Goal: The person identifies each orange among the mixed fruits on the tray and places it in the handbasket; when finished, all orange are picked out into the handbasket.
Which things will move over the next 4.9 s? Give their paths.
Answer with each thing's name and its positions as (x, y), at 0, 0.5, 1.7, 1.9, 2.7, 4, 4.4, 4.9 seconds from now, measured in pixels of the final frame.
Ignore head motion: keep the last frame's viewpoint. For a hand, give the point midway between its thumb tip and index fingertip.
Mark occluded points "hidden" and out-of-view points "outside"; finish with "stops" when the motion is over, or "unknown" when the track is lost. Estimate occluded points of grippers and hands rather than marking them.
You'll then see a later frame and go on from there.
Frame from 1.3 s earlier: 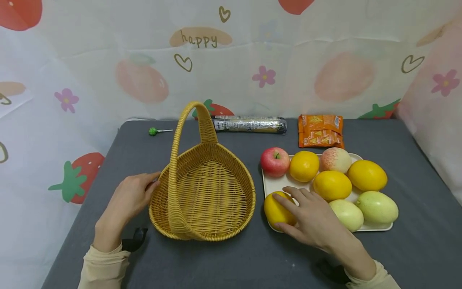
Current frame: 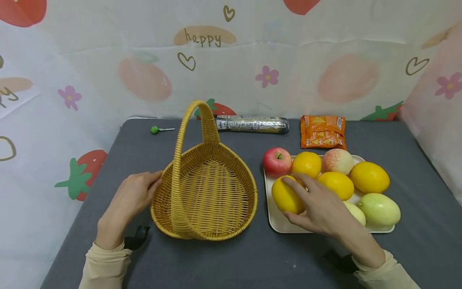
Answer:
orange: (288, 195) (275, 169) (234, 190) (232, 195) (231, 201) (226, 209) stops
right hand: (278, 192) (266, 171) (226, 193) (224, 197) (222, 202) (305, 159) (352, 158) (354, 170)

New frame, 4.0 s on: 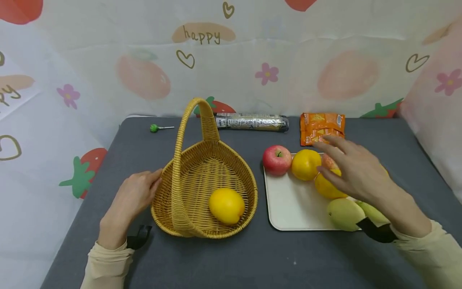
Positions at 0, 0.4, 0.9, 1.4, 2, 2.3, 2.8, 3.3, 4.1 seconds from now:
orange: (369, 175) (369, 175) (368, 175) (368, 175) (368, 175) (372, 172) (369, 155) (320, 154) (246, 173)
right hand: (305, 156) (352, 156) (354, 167) (352, 169) (352, 169) (356, 166) (355, 154) (311, 154) (240, 174)

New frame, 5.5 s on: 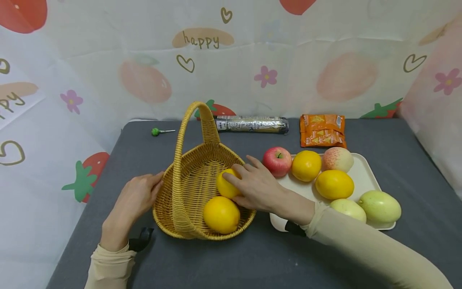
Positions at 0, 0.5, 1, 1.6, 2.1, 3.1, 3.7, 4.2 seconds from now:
right hand: (226, 184) (226, 186) (226, 186) (230, 181) (277, 165) (315, 178) stops

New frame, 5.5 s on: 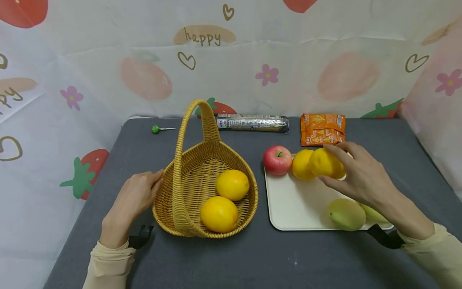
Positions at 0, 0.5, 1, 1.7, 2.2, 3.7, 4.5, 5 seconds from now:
orange: (328, 164) (301, 158) (252, 162) (197, 188) (192, 194) (186, 200) stops
right hand: (314, 162) (291, 159) (244, 167) (195, 191) (191, 196) (198, 199) (214, 184) (258, 165)

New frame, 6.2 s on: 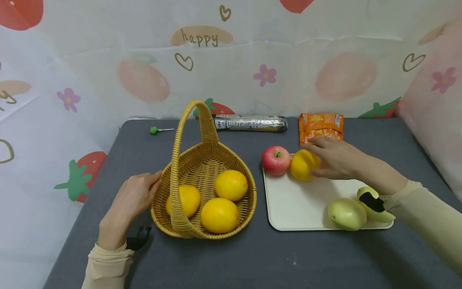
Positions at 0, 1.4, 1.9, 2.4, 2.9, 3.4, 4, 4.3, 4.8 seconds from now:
orange: (305, 165) (306, 173) (307, 173) (306, 167) (286, 146) (240, 150) (213, 160) (213, 163) (211, 164)
right hand: (297, 158) (295, 171) (296, 172) (295, 165) (277, 147) (235, 151) (209, 161) stops

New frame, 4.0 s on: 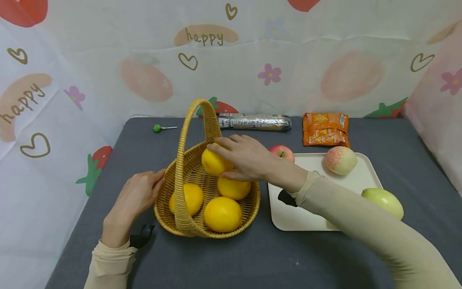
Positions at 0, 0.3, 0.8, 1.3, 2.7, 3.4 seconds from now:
right hand: (213, 161) (213, 163) (212, 162) (216, 164) (217, 171) (227, 169)

